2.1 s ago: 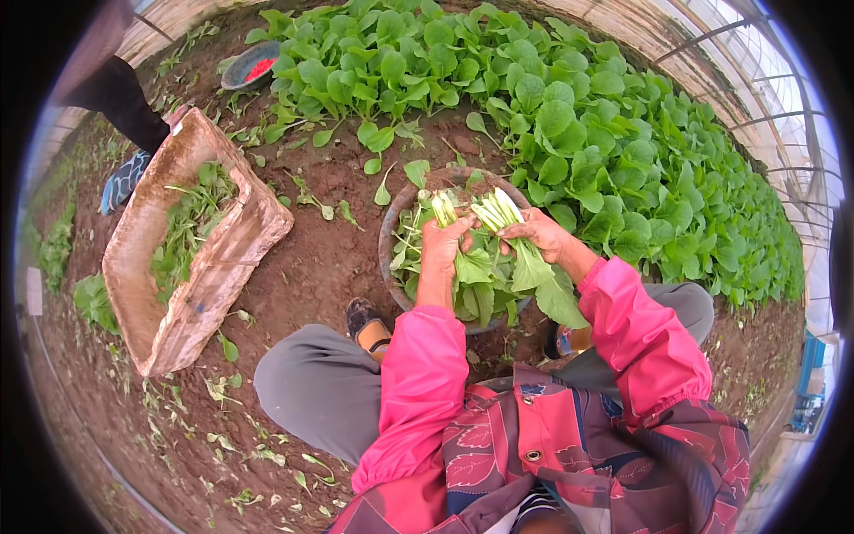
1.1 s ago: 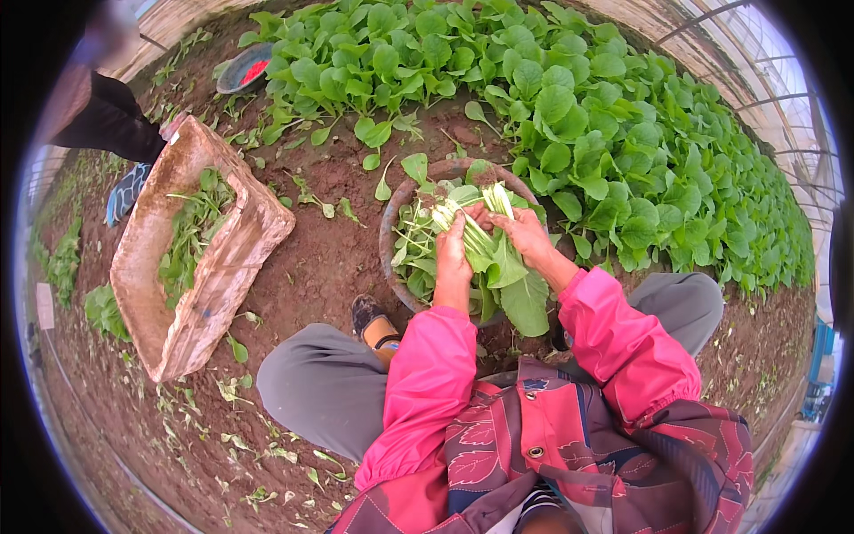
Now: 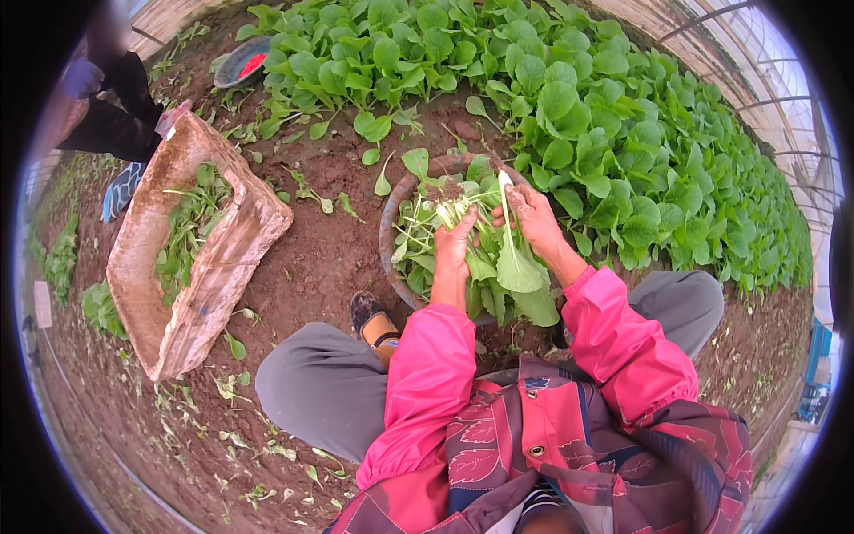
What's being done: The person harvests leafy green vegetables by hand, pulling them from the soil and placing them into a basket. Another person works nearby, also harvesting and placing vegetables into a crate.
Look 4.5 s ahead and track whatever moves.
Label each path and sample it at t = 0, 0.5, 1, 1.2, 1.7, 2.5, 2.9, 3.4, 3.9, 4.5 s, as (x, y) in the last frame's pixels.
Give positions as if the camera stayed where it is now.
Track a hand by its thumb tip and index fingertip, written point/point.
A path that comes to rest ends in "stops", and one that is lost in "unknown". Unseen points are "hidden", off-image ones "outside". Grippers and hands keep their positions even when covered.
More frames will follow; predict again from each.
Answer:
large bunch of leafy greens: (467, 243) (464, 247) (461, 244) (472, 241) (490, 237) (499, 264) (389, 217) (393, 201) (430, 177) (421, 194)
round dark basin of leaves: (462, 239) (462, 239) (462, 239) (462, 239) (462, 239) (462, 239) (462, 240) (496, 269) stops
handful of leafy greens: (515, 244) (530, 214) (502, 239) (505, 232) (518, 228) hidden hidden hidden hidden hidden
left hand: (474, 209)/(472, 207) (478, 219)/(472, 215) (460, 202)/(461, 206) (468, 200)/(469, 202) (484, 201)/(488, 199) (507, 224)/(504, 216) (363, 185)/(354, 182) (370, 170)/(364, 169) (411, 159)/(403, 159) (404, 180)/(394, 179)
right hand: (509, 187)/(500, 196) (504, 176)/(501, 168) (472, 220)/(470, 211) (476, 216)/(476, 205) (496, 202)/(497, 189) (491, 208)/(480, 208) (534, 253)/(542, 237) (569, 288)/(579, 270) (488, 147)/(483, 135) (520, 136)/(524, 137)

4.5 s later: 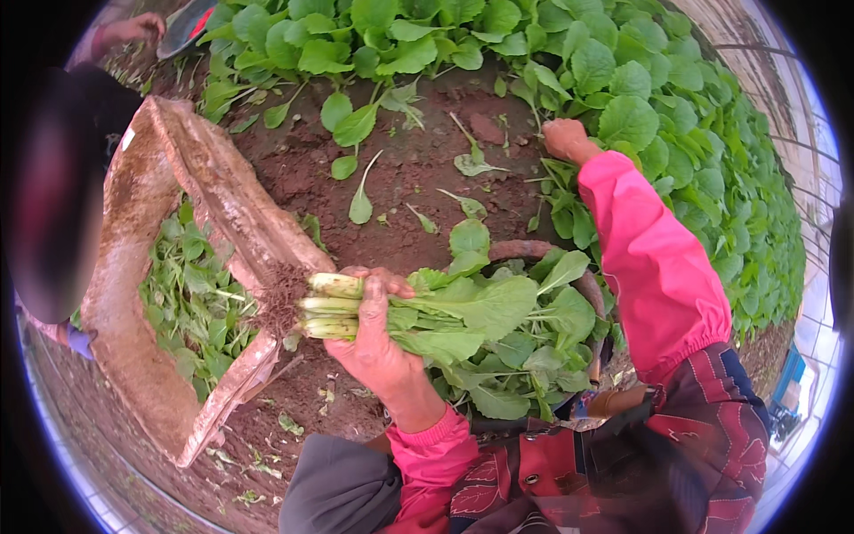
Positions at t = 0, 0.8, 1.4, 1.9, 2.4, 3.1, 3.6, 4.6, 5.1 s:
large bunch of leafy greens: (407, 311) (406, 288) (428, 390) (482, 383) (544, 363) (507, 384) (524, 384) (458, 337) (504, 344)
leafy green plant: (587, 127) (590, 150) (561, 217) (567, 249) (610, 314) (575, 320) (581, 300) (616, 361) (564, 360)
left hand: (379, 284)/(363, 273) (377, 254)/(364, 246) (395, 340)/(367, 324) (516, 358)/(516, 336) (565, 368)/(574, 354) (539, 386)/(541, 371) (561, 369)/(563, 350) (473, 298)/(472, 293) (513, 300)/(529, 289)
right hand: (550, 140)/(554, 141) (549, 163)/(550, 163) (521, 212)/(521, 207) (542, 225)/(550, 204) (603, 309)/(605, 264) (722, 210)/(704, 188) (604, 301)/(588, 270) (620, 332)/(605, 324) (563, 339)/(555, 315)

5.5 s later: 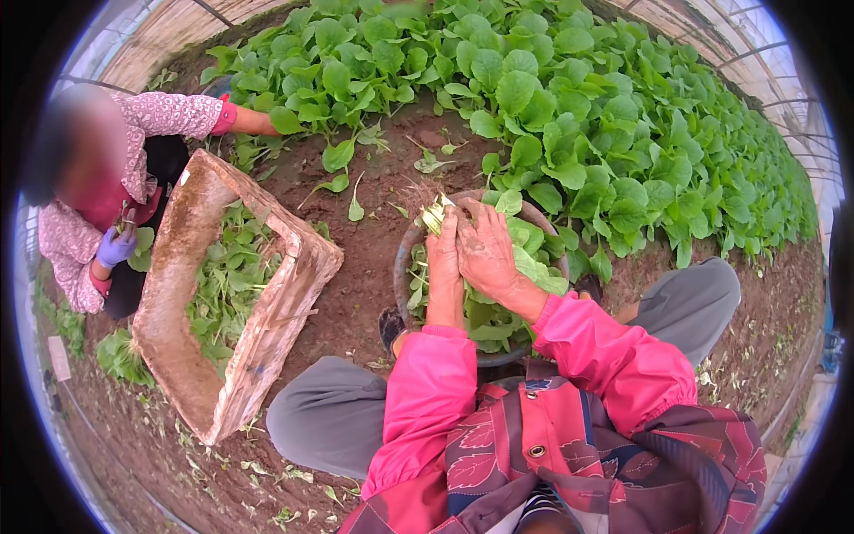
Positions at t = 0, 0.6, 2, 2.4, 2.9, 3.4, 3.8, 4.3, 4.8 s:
large bunch of leafy greens: (460, 251) (465, 258) (463, 236) (452, 269) (455, 275) (464, 279) (470, 283) (474, 273) (464, 266)
leafy green plant: hidden hidden (509, 159) (496, 235) (501, 264) (496, 257) hidden hidden hidden
left hand: (448, 213)/(458, 209) (455, 224)/(457, 226) (451, 201)/(452, 194) (449, 225)/(451, 215) (440, 229)/(449, 221) (467, 237)/(473, 231) (467, 244)/(475, 236) (464, 234)/(469, 230) (446, 229)/(452, 228)
right hand: (458, 232)/(454, 209) (457, 183)/(454, 168) (496, 153)/(500, 164) (503, 209)/(498, 201) (476, 232)/(472, 224) (484, 230)/(482, 237) (504, 227)/(503, 228) (494, 219)/(496, 222) (481, 230)/(482, 228)

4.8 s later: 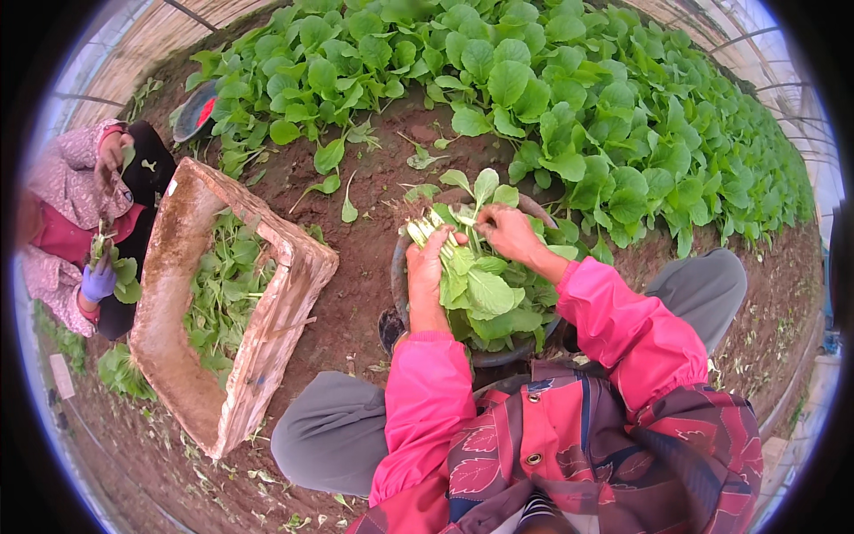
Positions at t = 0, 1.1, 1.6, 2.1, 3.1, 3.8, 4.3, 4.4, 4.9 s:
large bunch of leafy greens: (464, 267) (433, 238) (431, 238) (441, 237) (486, 260) (491, 260) (495, 265) (490, 268) (465, 271)
handful of leafy greens: hidden (550, 128) (551, 138) (521, 150) (508, 195) (502, 190) (516, 195) (506, 198) (467, 199)
left hand: (444, 230)/(450, 228) (427, 211)/(428, 209) (424, 209)/(426, 207) (438, 206)/(433, 199) (488, 231)/(484, 212) (510, 269)/(510, 253) (505, 282)/(504, 270) (504, 281)/(507, 265) (483, 273)/(487, 250)
right hand: (479, 228)/(480, 225) (516, 148)/(516, 146) (516, 154)/(518, 154) (498, 163)/(497, 159) (476, 176)/(472, 163) (481, 170)/(449, 118) (463, 179)/(434, 151) (464, 179)/(437, 160) (476, 38)/(468, 44)

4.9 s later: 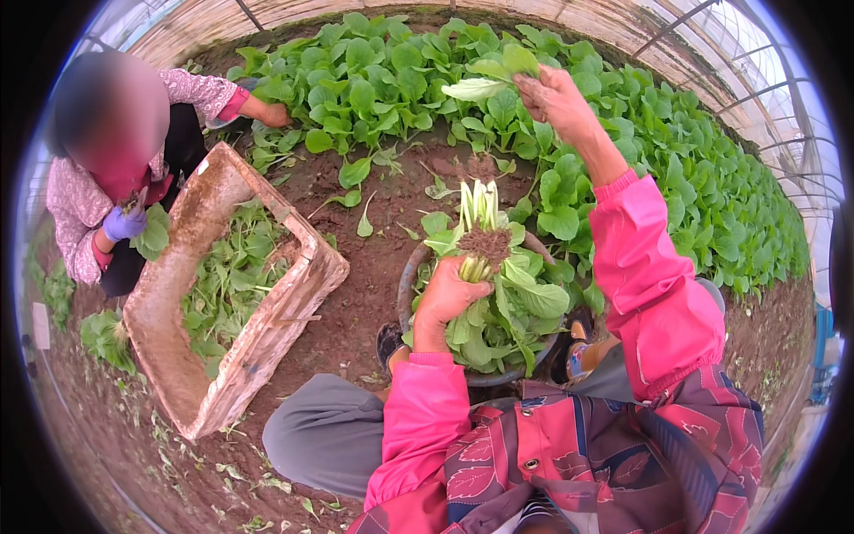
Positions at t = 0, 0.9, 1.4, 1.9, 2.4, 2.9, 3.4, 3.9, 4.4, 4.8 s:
large bunch of leafy greens: (475, 284) (465, 285) (450, 284) (465, 278) (467, 281) (468, 273) (474, 275) (467, 271) (460, 251) (450, 249)
handful of leafy greens: (486, 220) (511, 248) (527, 255) (497, 263) (495, 266) hidden hidden hidden hidden hidden
left hand: (491, 288)/(497, 268) (467, 258)/(466, 234) (449, 256)/(448, 240) (457, 255)/(456, 234) (455, 247)/(454, 233) (465, 246)/(459, 228) (467, 250)/(464, 236) (470, 244)/(464, 226) (450, 231)/(445, 217) (444, 230)/(440, 217)
right hand: (516, 83)/(509, 87) (477, 227)/(471, 226) (498, 235)/(488, 230) (464, 241)/(463, 230) (466, 239)/(460, 229) (464, 233)/(461, 221) (473, 206)/(471, 205) (474, 251)/(469, 250) (501, 194)/(504, 194) (557, 217)/(559, 215)

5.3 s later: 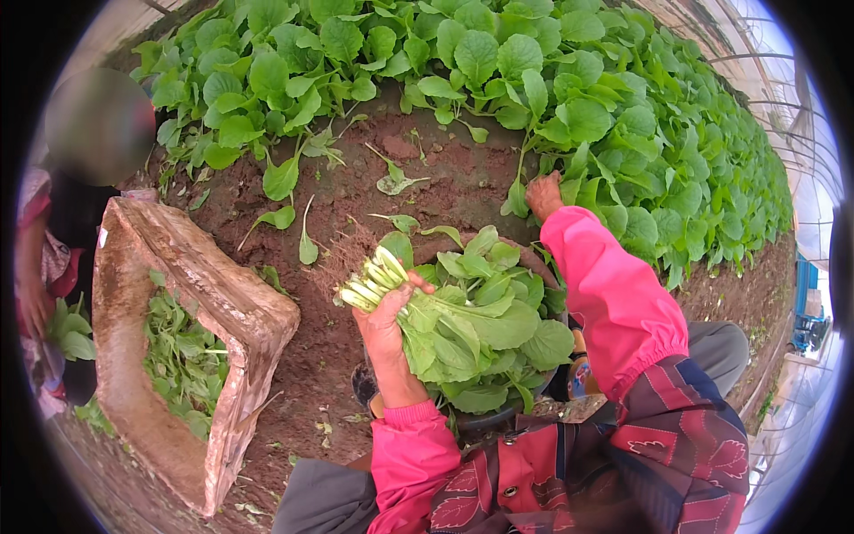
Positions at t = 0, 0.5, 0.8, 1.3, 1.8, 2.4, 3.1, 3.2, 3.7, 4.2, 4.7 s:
large bunch of leafy greens: (420, 315) (428, 313) (423, 318) (434, 339) (440, 353) (463, 359) (497, 367) (509, 360) (462, 352) (500, 343) (506, 348)
handful of leafy greens: (574, 184) (577, 181) (582, 200) (529, 229) (541, 244) (527, 316) (536, 256) (523, 264) (528, 286) (512, 244) (507, 260)
left hand: (406, 289)/(398, 263) (409, 291)/(399, 264) (407, 294)/(398, 266) (416, 319)/(403, 283) (427, 330)/(418, 295) (457, 335)/(455, 297) (510, 353)/(516, 316) (523, 350)/(529, 319) (467, 327)/(465, 294) (512, 334)/(514, 302) (518, 346)/(521, 307)
right hand: (537, 197)/(536, 191) (537, 193)/(535, 190) (550, 215)/(550, 212) (497, 224)/(496, 214) (507, 234)/(498, 215) (483, 315)/(460, 285) (534, 204)/(510, 186) (529, 219)/(501, 198) (511, 247)/(489, 252) (484, 248)/(472, 209) (481, 258)/(466, 203)

